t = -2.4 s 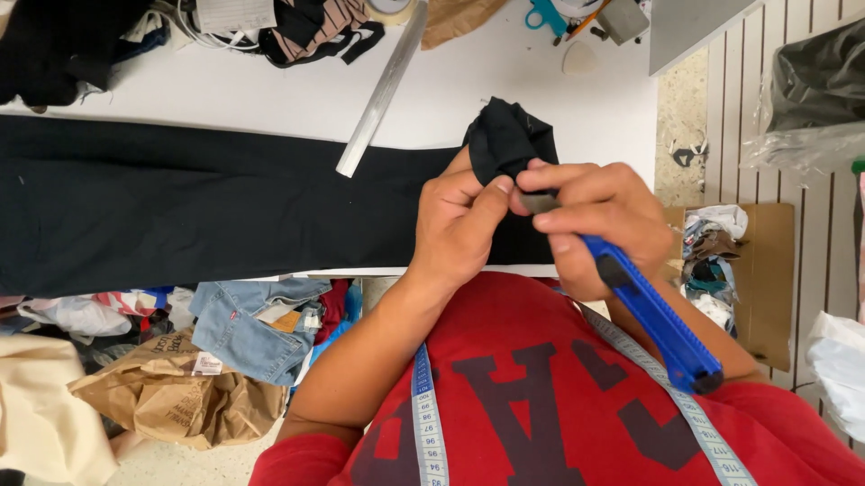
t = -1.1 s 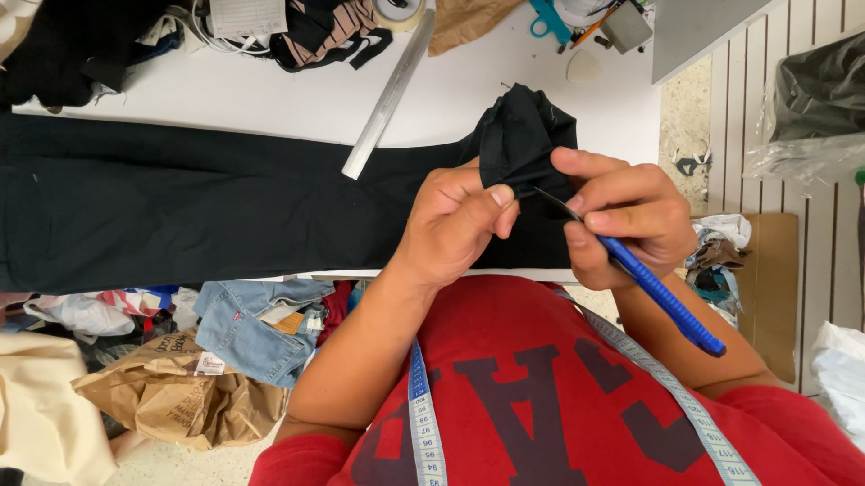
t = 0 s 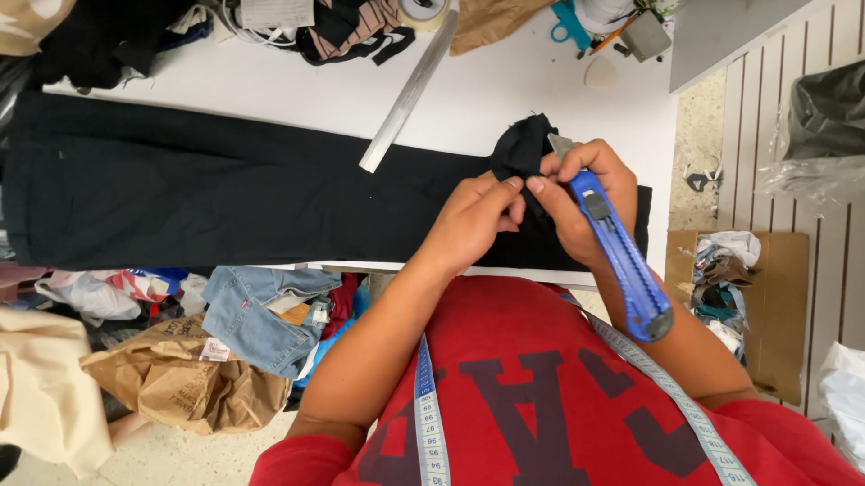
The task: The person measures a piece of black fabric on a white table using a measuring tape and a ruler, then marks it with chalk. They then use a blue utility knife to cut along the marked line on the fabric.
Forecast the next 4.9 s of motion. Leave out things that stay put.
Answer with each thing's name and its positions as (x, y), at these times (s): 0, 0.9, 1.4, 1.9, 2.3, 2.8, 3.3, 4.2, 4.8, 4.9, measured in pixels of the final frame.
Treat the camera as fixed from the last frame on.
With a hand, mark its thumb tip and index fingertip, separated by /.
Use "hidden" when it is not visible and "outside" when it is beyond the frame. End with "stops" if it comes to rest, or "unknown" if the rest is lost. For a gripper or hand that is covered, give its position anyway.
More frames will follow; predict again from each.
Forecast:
blue utility knife: (615, 240) (618, 272) (612, 314) (566, 283) (596, 255) (630, 280) (621, 276) (636, 229) (604, 229) (600, 213)
black trousers: (318, 193) (296, 209) (290, 210) (273, 222) (273, 225) (274, 213) (280, 195) (292, 191) (310, 190) (311, 192)
left hand: (518, 184)/(521, 219) (502, 205)/(519, 222) (493, 213)/(505, 229) (490, 214)/(505, 222) (503, 198)/(522, 214) (513, 212)/(530, 224) (528, 208)/(544, 226) (519, 197)/(499, 180) (518, 190)/(517, 215) (512, 182)/(516, 205)
right hand: (534, 176)/(567, 182) (529, 207)/(551, 199) (519, 256)/(504, 237) (505, 225)/(518, 220) (535, 206)/(545, 196) (558, 221)/(578, 210) (554, 217)/(569, 215) (551, 168)/(583, 169) (535, 177)/(561, 166) (534, 161)/(562, 147)

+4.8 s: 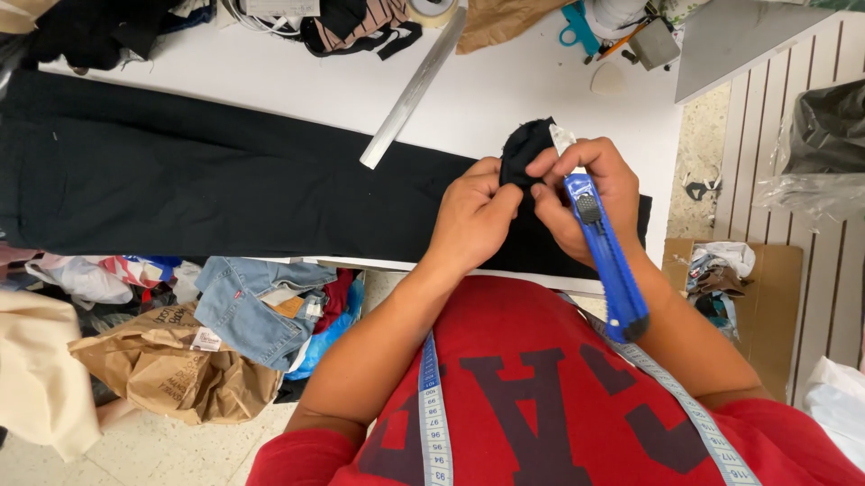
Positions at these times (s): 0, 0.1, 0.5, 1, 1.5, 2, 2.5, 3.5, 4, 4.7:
blue utility knife: (601, 239) (598, 223) (661, 298) (661, 275) (663, 273) (710, 292) (676, 285) (606, 255) (646, 267) (693, 300)
black trousers: (308, 186) (310, 188) (305, 191) (314, 189) (313, 194) (314, 194) (316, 193) (306, 202) (324, 189) (352, 179)
left hand: (517, 195)/(515, 220) (512, 187)/(514, 210) (544, 169)/(554, 189) (563, 181)/(575, 202) (558, 187)/(569, 209) (561, 195)/(558, 224) (559, 203)/(556, 231) (502, 189)/(508, 213) (550, 186)/(544, 223) (583, 179)/(583, 217)
right hand: (535, 183)/(562, 173) (535, 168)/(563, 155) (593, 230)/(570, 213) (590, 207)/(620, 210) (590, 206)/(615, 214) (658, 237)/(678, 237) (610, 221)/(633, 229) (527, 186)/(555, 188) (571, 191)/(598, 190) (624, 231)/(651, 214)

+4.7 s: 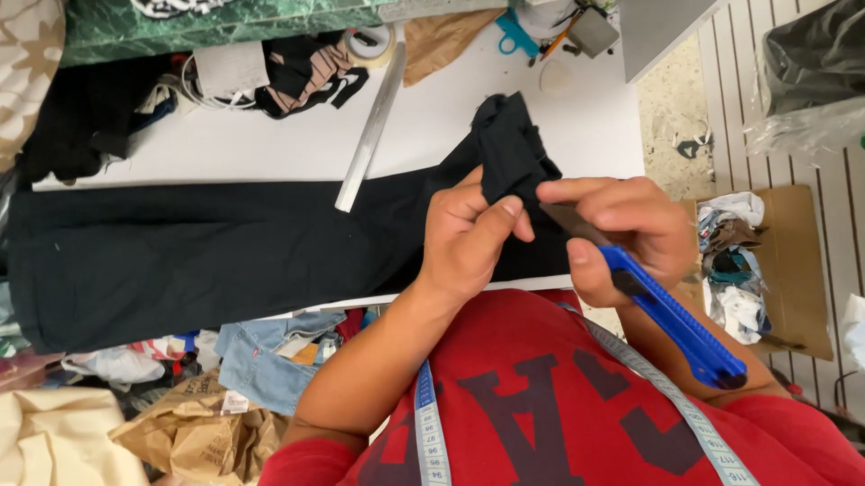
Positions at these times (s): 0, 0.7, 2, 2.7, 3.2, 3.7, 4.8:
blue utility knife: (649, 297) (608, 296) (680, 280) (666, 235) (624, 299) (619, 309) (689, 271)
black trousers: (304, 250) (268, 259) (273, 262) (280, 264) (279, 264) (281, 266) (284, 270)
left hand: (519, 202)/(529, 236) (496, 221)/(499, 257) (504, 230)/(503, 270) (494, 199)/(509, 242) (511, 210)/(532, 243) (510, 228)/(515, 271) (515, 226)/(516, 252)
right hand: (572, 241)/(592, 221) (546, 241)/(561, 246) (606, 242)/(626, 200) (571, 171)/(598, 170) (555, 250)/(579, 240) (555, 258)/(577, 262) (670, 228)/(653, 204)

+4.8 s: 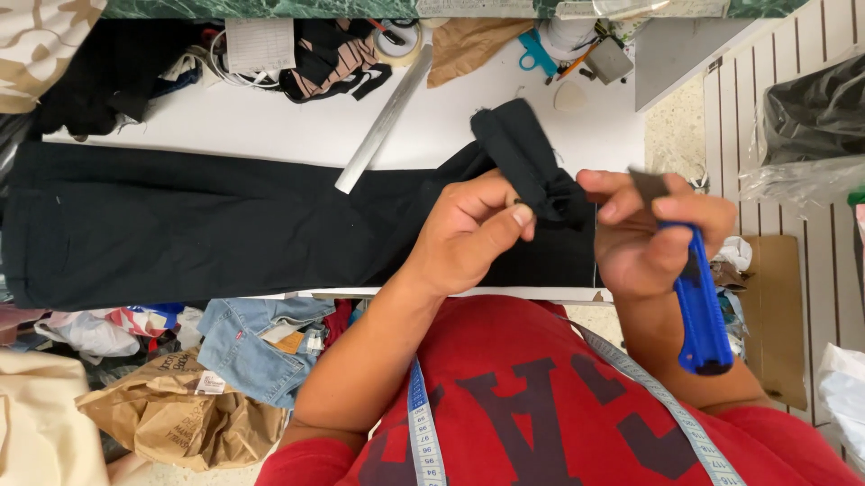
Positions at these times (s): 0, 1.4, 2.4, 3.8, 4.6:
blue utility knife: (687, 273) (616, 294) (629, 291) (612, 231) (641, 259)
left hand: (527, 212)/(524, 239) (508, 218)/(514, 253) (508, 228)/(507, 262) (529, 236)/(509, 210) (485, 219)/(494, 252)
right hand: (672, 230)/(657, 208) (550, 246)/(580, 240) (553, 245)/(570, 250) (554, 146)/(583, 164) (530, 202)/(558, 193)

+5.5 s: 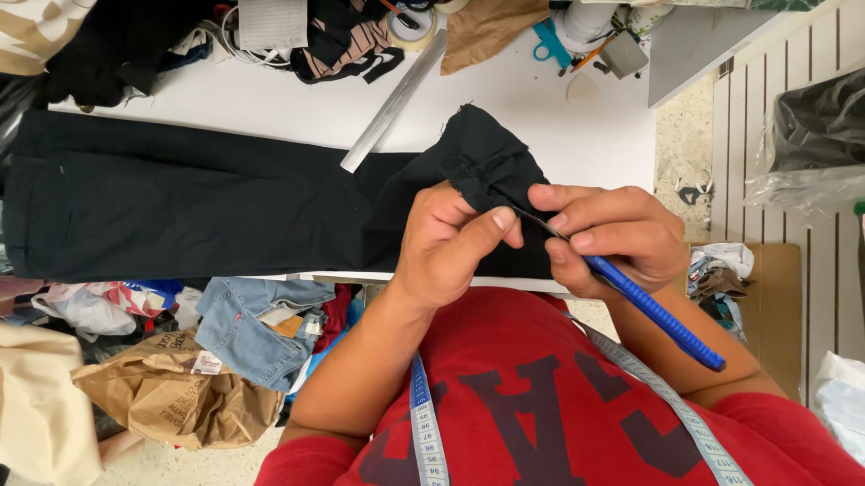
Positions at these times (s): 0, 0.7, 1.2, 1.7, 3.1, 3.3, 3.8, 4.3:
blue utility knife: (623, 286) (629, 277) (616, 279) (632, 294) (645, 238) (665, 242) (662, 328) (597, 280)
left hand: (506, 211)/(522, 237) (504, 213)/(507, 244) (506, 205)/(489, 243) (498, 224)/(481, 254) (507, 193)/(480, 241) (481, 212)/(481, 250) (487, 213)/(497, 260) (486, 217)/(492, 259)
right hand: (553, 242)/(579, 243) (563, 231)/(577, 228) (554, 237)/(571, 234) (568, 250)/(591, 250) (530, 189)/(565, 183) (539, 181)/(582, 178) (614, 295)/(593, 278) (533, 239)/(560, 237)

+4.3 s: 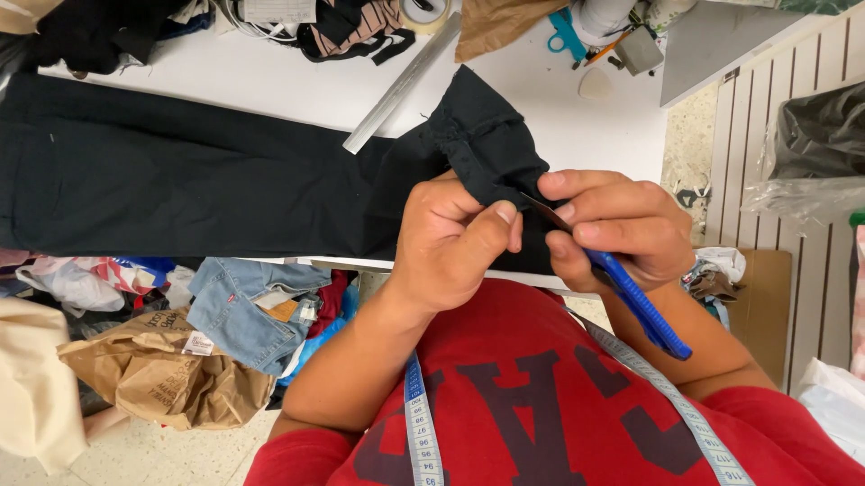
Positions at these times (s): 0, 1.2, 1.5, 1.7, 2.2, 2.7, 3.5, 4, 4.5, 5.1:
blue utility knife: (615, 279) (628, 281) (629, 291) (667, 260) (648, 182) (594, 249) (517, 252) (636, 265) (662, 288) (656, 265)
black trousers: (300, 190) (299, 189) (297, 190) (296, 195) (306, 201) (333, 184) (309, 186) (328, 182) (339, 184) (359, 182)
left hand: (508, 209)/(512, 253) (506, 225)/(496, 265) (503, 228)/(488, 266) (502, 197)/(499, 229) (539, 231)/(534, 215) (523, 203)/(509, 236) (464, 184)/(457, 215) (523, 183)/(538, 207) (554, 199)/(568, 218) (554, 194)/(567, 224)
right hand: (550, 234)/(580, 234) (560, 238)/(591, 237) (561, 241)/(578, 241) (618, 196)/(617, 185) (573, 119)/(606, 126) (533, 179)/(552, 187) (479, 196)/(498, 190) (557, 202)/(570, 172) (592, 230)/(620, 227) (579, 214)/(601, 216)

